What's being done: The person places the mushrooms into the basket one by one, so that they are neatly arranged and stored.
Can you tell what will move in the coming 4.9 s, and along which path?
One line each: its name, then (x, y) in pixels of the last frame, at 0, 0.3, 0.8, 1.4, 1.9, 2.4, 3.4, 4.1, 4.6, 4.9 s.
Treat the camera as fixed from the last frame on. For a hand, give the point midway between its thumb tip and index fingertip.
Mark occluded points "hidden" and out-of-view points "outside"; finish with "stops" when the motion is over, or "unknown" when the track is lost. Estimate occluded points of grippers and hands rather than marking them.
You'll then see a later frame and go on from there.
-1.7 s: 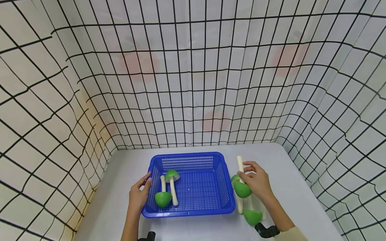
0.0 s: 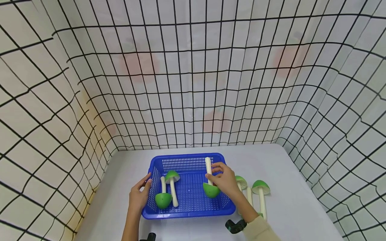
green-capped toy mushroom: (210, 181) (205, 182) (200, 185) (193, 188) (191, 190) (187, 193) (184, 196) stops
right hand: (211, 171) (206, 173) (201, 175) (194, 178) (191, 180) (188, 183) (186, 187) (188, 184) (194, 182) (197, 181)

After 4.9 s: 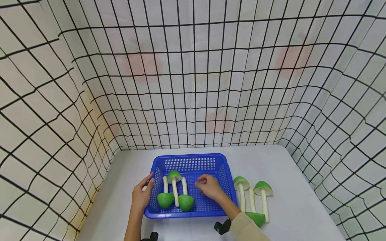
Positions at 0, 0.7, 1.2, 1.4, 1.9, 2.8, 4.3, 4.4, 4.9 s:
right hand: (199, 181) (208, 178) (214, 175) (218, 174) (229, 174) (245, 180) (266, 193) (265, 194) (264, 197)

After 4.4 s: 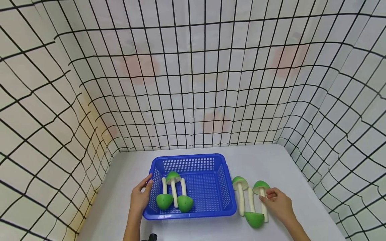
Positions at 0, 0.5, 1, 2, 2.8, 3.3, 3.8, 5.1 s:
green-capped toy mushroom: (262, 197) (262, 196) (265, 195) (263, 182) (252, 175) (241, 173) (231, 171) (209, 174)
right hand: (264, 194) (263, 196) (266, 195) (264, 183) (253, 177) (243, 173) (233, 171) (211, 175)

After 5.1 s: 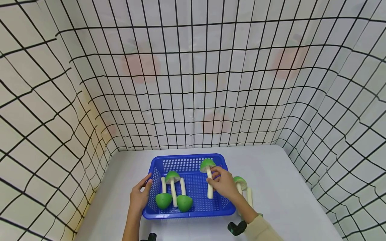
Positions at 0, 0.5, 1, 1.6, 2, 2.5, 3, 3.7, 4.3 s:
green-capped toy mushroom: (209, 174) (204, 178) (199, 179) (195, 181) (194, 181) (192, 183) stops
right hand: (210, 175) (205, 178) (201, 180) (197, 181) (195, 182) (193, 184) (194, 186) (199, 182) (212, 174)

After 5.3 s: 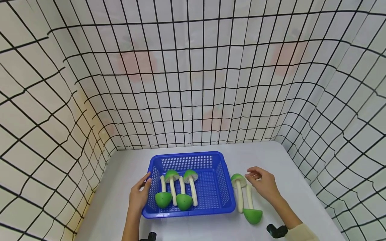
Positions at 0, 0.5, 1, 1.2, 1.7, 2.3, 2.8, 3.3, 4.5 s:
green-capped toy mushroom: (251, 208) (251, 208) (251, 208) (251, 209) (253, 209) (257, 207) (256, 198) (254, 192) (234, 182)
right hand: (249, 173) (256, 185) (255, 191) (253, 193) (251, 196) (255, 191) (256, 183) (255, 177) (236, 167)

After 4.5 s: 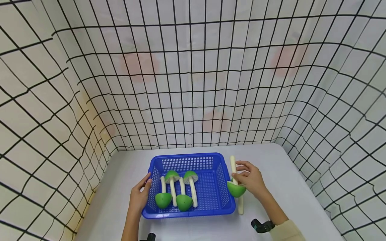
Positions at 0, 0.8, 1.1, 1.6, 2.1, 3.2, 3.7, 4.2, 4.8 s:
green-capped toy mushroom: (235, 180) (219, 180) (216, 182) (212, 185) (209, 186) (204, 192) stops
right hand: (237, 168) (220, 169) (217, 170) (212, 173) (209, 174) (206, 182) (204, 182) (203, 182) (205, 177)

